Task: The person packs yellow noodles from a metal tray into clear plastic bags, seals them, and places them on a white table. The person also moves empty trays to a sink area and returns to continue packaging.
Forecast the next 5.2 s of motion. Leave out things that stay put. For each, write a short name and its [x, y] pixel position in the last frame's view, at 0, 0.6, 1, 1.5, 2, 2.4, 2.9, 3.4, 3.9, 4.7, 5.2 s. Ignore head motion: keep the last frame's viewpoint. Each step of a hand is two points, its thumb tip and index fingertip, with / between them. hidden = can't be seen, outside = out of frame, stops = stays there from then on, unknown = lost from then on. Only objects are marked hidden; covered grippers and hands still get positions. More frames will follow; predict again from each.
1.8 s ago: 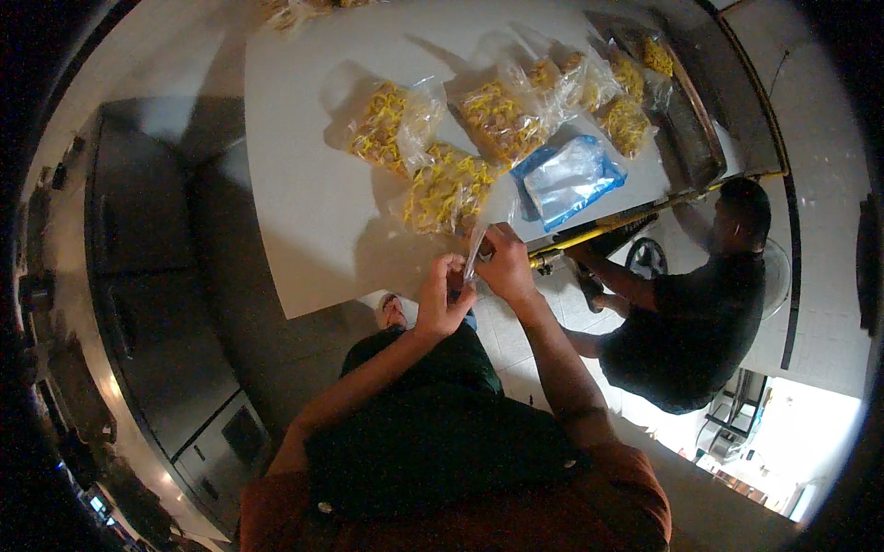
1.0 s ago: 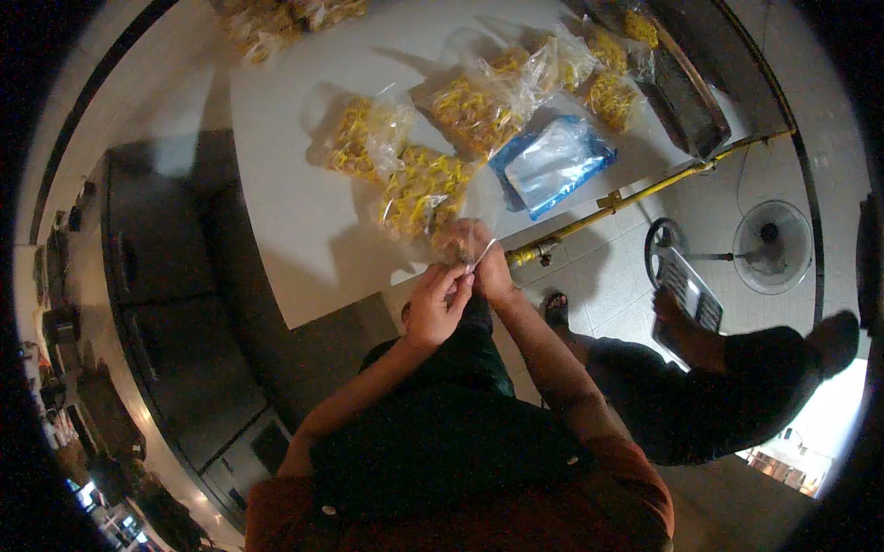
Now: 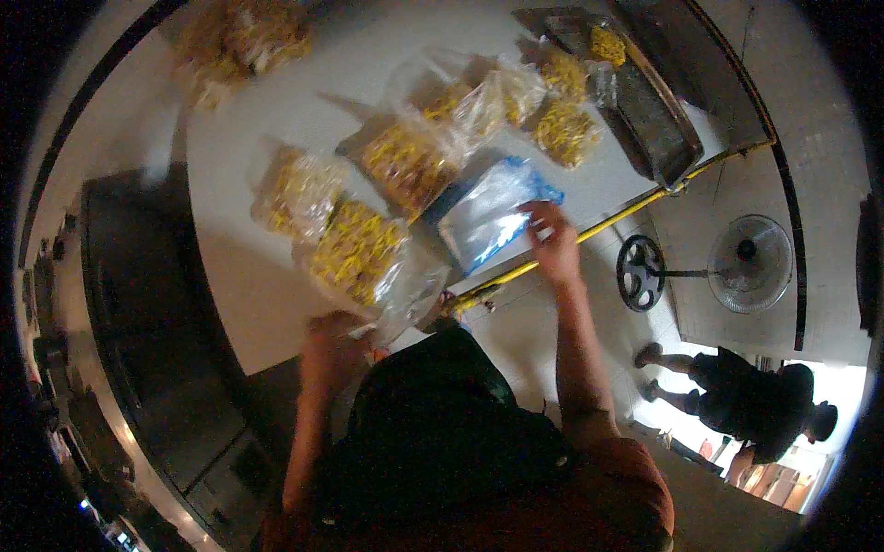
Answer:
clear bag filled with yellow food: [362, 257] [404, 217] stops
clear plastic bag: hidden hidden [553, 174] [637, 205] [689, 227] [675, 229] [670, 245] [676, 220] [694, 245] [729, 306] [739, 307]
left hand: [363, 331]/[351, 313] [523, 195]/[512, 160] [511, 197]/[512, 180] [615, 111]/[635, 145] [703, 234]/[695, 231] [688, 225]/[684, 225] [683, 240]/[679, 238] [688, 220]/[686, 218] [700, 233]/[696, 229] [735, 294]/[730, 286] [741, 296]/[741, 288]
right hand: [530, 227]/[523, 213] [528, 180]/[529, 167] [582, 165]/[582, 162] [662, 174]/[659, 170] [713, 245]/[709, 220] [687, 234]/[676, 237] [674, 329]/[670, 330] [760, 295]/[761, 293] [746, 288]/[744, 285] [715, 326]/[715, 317] [754, 304]/[754, 292]

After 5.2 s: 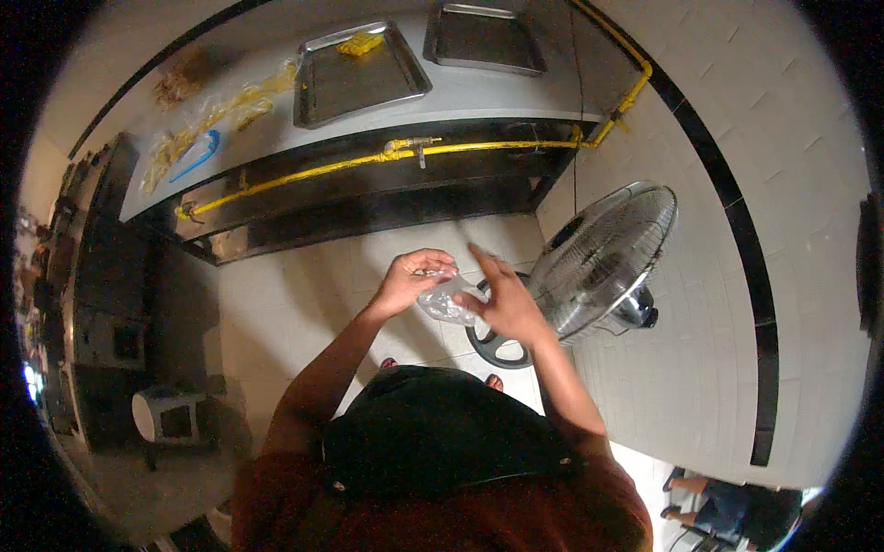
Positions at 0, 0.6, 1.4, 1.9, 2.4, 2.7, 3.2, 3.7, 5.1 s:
clear plastic bag: [449, 299] [426, 216] [401, 119] [474, 10] [408, 95] [369, 77] [339, 96] [290, 66] [331, 53]
left hand: [447, 275]/[449, 261] [406, 209]/[405, 219] [400, 108]/[392, 108] [416, 23]/[424, 3] [384, 73]/[386, 79] [349, 91]/[350, 101] [311, 93]/[313, 91] [301, 58]/[316, 65] [344, 56]/[344, 60]
right hand: [468, 289]/[474, 267] [474, 204]/[455, 213] [419, 106]/[414, 98] [502, 70]/[512, 67] [433, 101]/[433, 88] [392, 77]/[392, 73] [360, 105]/[359, 108] [358, 71]/[386, 50] [371, 46]/[368, 50]

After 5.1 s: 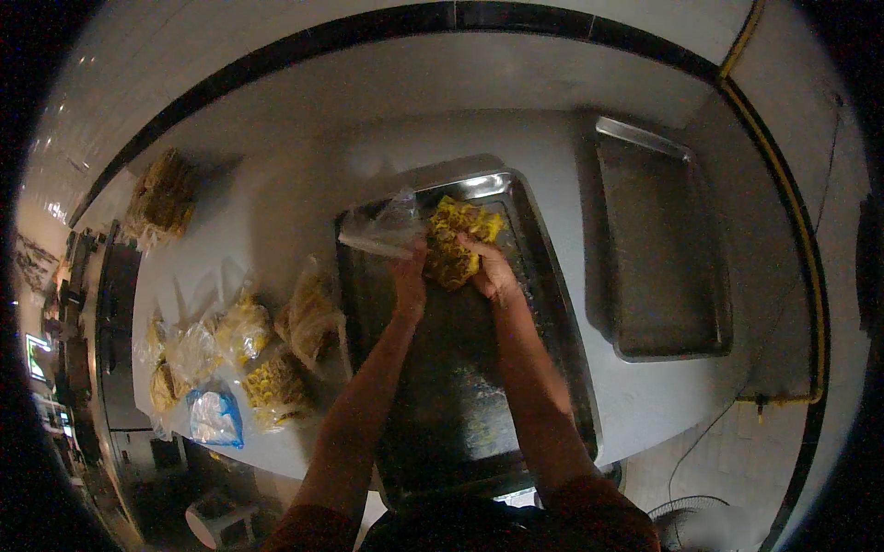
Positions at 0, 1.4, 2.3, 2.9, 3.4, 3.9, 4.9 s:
clear plastic bag: [384, 228] [348, 347] [311, 437] [356, 443] [411, 424] [416, 454] [352, 421]
block of yellow food: [460, 241] [349, 471] [381, 463] [385, 437] [397, 467] [442, 460] [348, 422]
left hand: [413, 247]/[410, 237] [282, 406]/[303, 379] [341, 502]/[330, 482] [424, 502]/[419, 486] [347, 458]/[340, 450] [432, 532]/[435, 516] [332, 419]/[318, 395]
right hand: [469, 233]/[457, 226] [383, 472]/[364, 428] [391, 458]/[396, 429] [411, 452]/[433, 431] [442, 469]/[421, 432] [463, 471]/[456, 438] [377, 434]/[371, 412]

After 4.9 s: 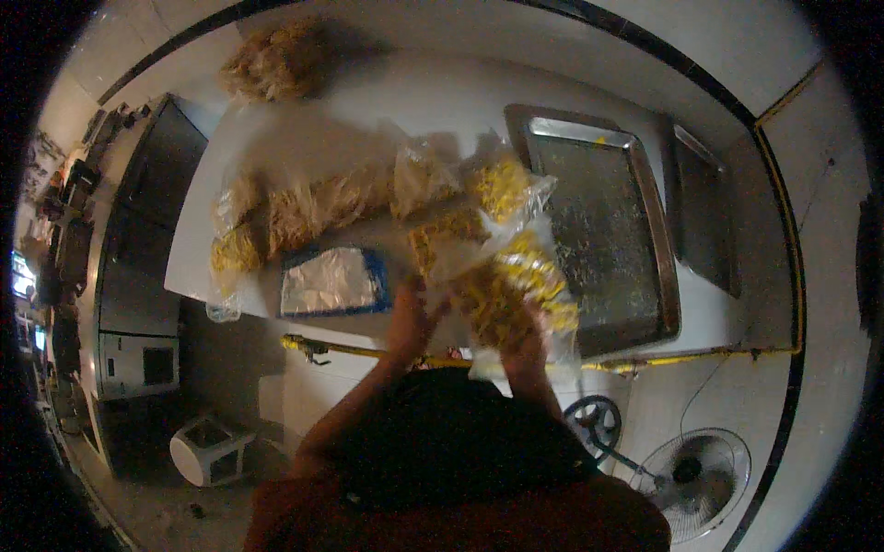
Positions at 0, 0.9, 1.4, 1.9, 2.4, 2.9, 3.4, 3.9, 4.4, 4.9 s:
clear plastic bag: [514, 293] [452, 285] [448, 283] [445, 291] [442, 278] [431, 278] hidden hidden hidden hidden
block of yellow food: [511, 293] [449, 283] [446, 281] [441, 287] [442, 274] [431, 278] hidden hidden hidden hidden
large metal tray: [601, 235] [601, 235] [601, 235] [601, 235] [601, 235] [582, 239] [592, 251] [581, 242] [706, 440] [655, 537]
metal tray: [704, 207] [704, 207] [704, 207] [704, 207] [704, 207] [704, 207] [716, 235] [768, 360] hidden outside
left hand: [448, 308]/[430, 284] [440, 335]/[436, 310] [454, 319]/[456, 312] [448, 343]/[455, 337] [484, 302]/[492, 298] [527, 291]/[514, 274] [532, 243]/[511, 217] [574, 219]/[564, 175] [672, 431]/[709, 385] [659, 506]/[682, 501]
right hand: [531, 307]/[515, 293] [454, 297]/[451, 287] [464, 307]/[476, 308] [478, 321]/[483, 319] [493, 353]/[501, 349] [696, 280]/[692, 290] [694, 274]/[693, 269] [675, 442]/[673, 447] outside outside

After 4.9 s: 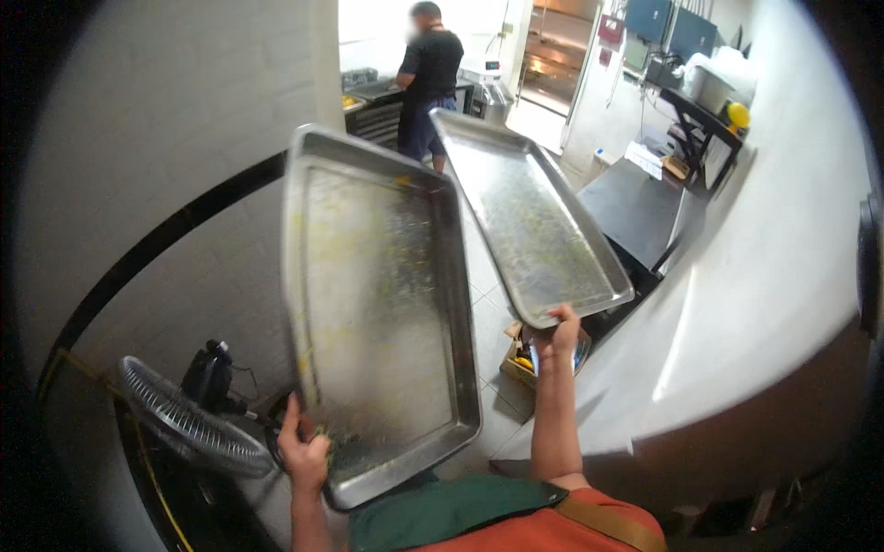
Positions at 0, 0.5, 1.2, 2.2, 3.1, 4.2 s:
large metal tray: [383, 315] [416, 232] [469, 168] [520, 104] [543, 97] [506, 69]
metal tray: [532, 218] [504, 180] [539, 140] [539, 77] [566, 79] [552, 65]
left hand: [320, 437]/[295, 390] [358, 262]/[363, 241] [430, 167]/[431, 162] [506, 103]/[503, 100] [534, 90]/[530, 90] [514, 69]/[506, 69]
right hand: [550, 312]/[548, 306] [541, 288]/[542, 289] [556, 192]/[559, 194] [547, 102]/[546, 104] [567, 97]/[567, 98] [568, 78]/[567, 79]

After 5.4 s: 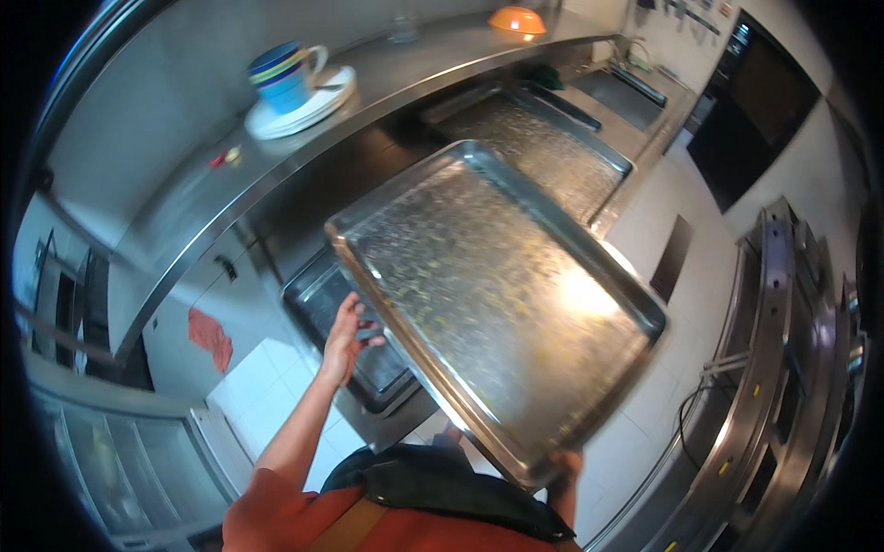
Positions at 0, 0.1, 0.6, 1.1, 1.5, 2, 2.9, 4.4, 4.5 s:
metal tray: [497, 306] [447, 295] [355, 301] [355, 301] hidden hidden hidden hidden hidden
left hand: [359, 304]/[367, 289] [348, 310]/[333, 289] [295, 421]/[301, 401] [158, 391]/[166, 395] [136, 398]/[137, 400] [110, 317]/[113, 317] [82, 354]/[83, 358] [91, 205]/[91, 204] [89, 212]/[88, 211]
right hand: [559, 455]/[558, 436] [520, 423]/[519, 407] [513, 378]/[509, 375] [289, 392]/[302, 393] [125, 334]/[131, 336] [189, 289]/[195, 289] [138, 240]/[141, 241] [105, 200]/[106, 201] [99, 203]/[100, 204]

